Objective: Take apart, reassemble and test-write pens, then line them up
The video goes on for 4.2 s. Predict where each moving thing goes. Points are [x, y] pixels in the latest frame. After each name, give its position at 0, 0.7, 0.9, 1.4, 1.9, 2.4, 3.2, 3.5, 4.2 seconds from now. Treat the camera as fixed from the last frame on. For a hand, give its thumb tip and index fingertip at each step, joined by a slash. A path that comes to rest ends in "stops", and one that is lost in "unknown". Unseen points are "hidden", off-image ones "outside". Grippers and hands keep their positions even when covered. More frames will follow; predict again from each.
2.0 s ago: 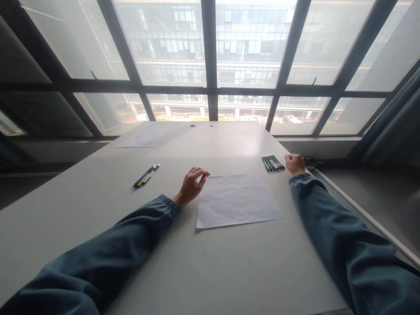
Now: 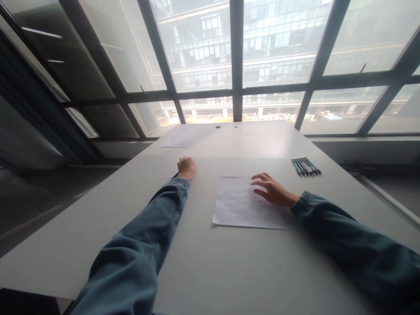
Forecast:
left hand: [196, 163]/[194, 164] [232, 159]/[231, 158] [235, 165]/[233, 164] [234, 174]/[233, 171] stops
right hand: [255, 191]/[250, 187] [261, 175]/[256, 170] [261, 173]/[259, 173] [263, 172]/[264, 171] stops

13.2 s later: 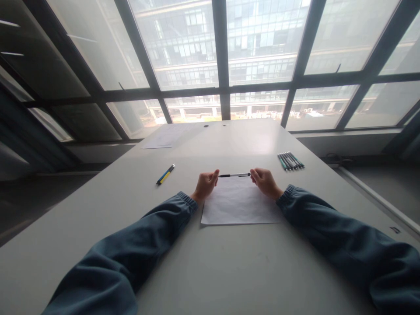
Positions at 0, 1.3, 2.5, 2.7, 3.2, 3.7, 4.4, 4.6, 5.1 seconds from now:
left hand: [219, 170]/[215, 186] [218, 170]/[214, 186] [219, 170]/[214, 187] [219, 170]/[214, 187] [219, 171]/[214, 188] [219, 171]/[214, 188] [220, 170]/[218, 181] [221, 171]/[220, 179] [222, 172]/[221, 174]

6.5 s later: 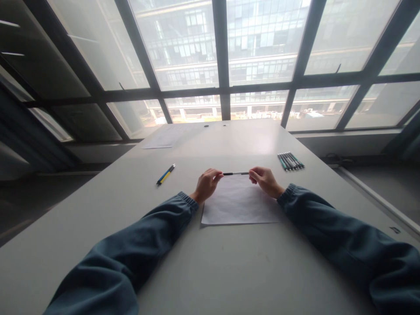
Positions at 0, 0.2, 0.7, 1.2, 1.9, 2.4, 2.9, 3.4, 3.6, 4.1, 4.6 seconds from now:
left hand: [223, 174]/[223, 177] [223, 175]/[223, 178] [221, 174]/[219, 184] [221, 173]/[220, 185] [223, 174]/[223, 174] [223, 173]/[221, 179] [221, 173]/[220, 185] [225, 176]/[224, 172] [224, 174]/[223, 174] [222, 174]/[222, 177] [224, 174]/[222, 181]

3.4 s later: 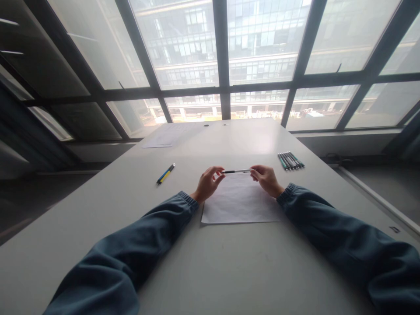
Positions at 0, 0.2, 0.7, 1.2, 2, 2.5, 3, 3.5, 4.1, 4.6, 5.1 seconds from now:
clear pen with black grip: [238, 171] [238, 171] [237, 172] [237, 174] [239, 173] [243, 170] [245, 168] [244, 170] [240, 173] [247, 167] [244, 170]
left hand: [225, 175]/[224, 171] [224, 174]/[223, 174] [222, 173]/[222, 176] [224, 174]/[222, 181] [222, 172]/[221, 183] [221, 172]/[221, 169] [221, 177]/[223, 179] [222, 180]/[224, 174] [223, 176]/[226, 174] [216, 171]/[218, 171] [219, 173]/[221, 173]

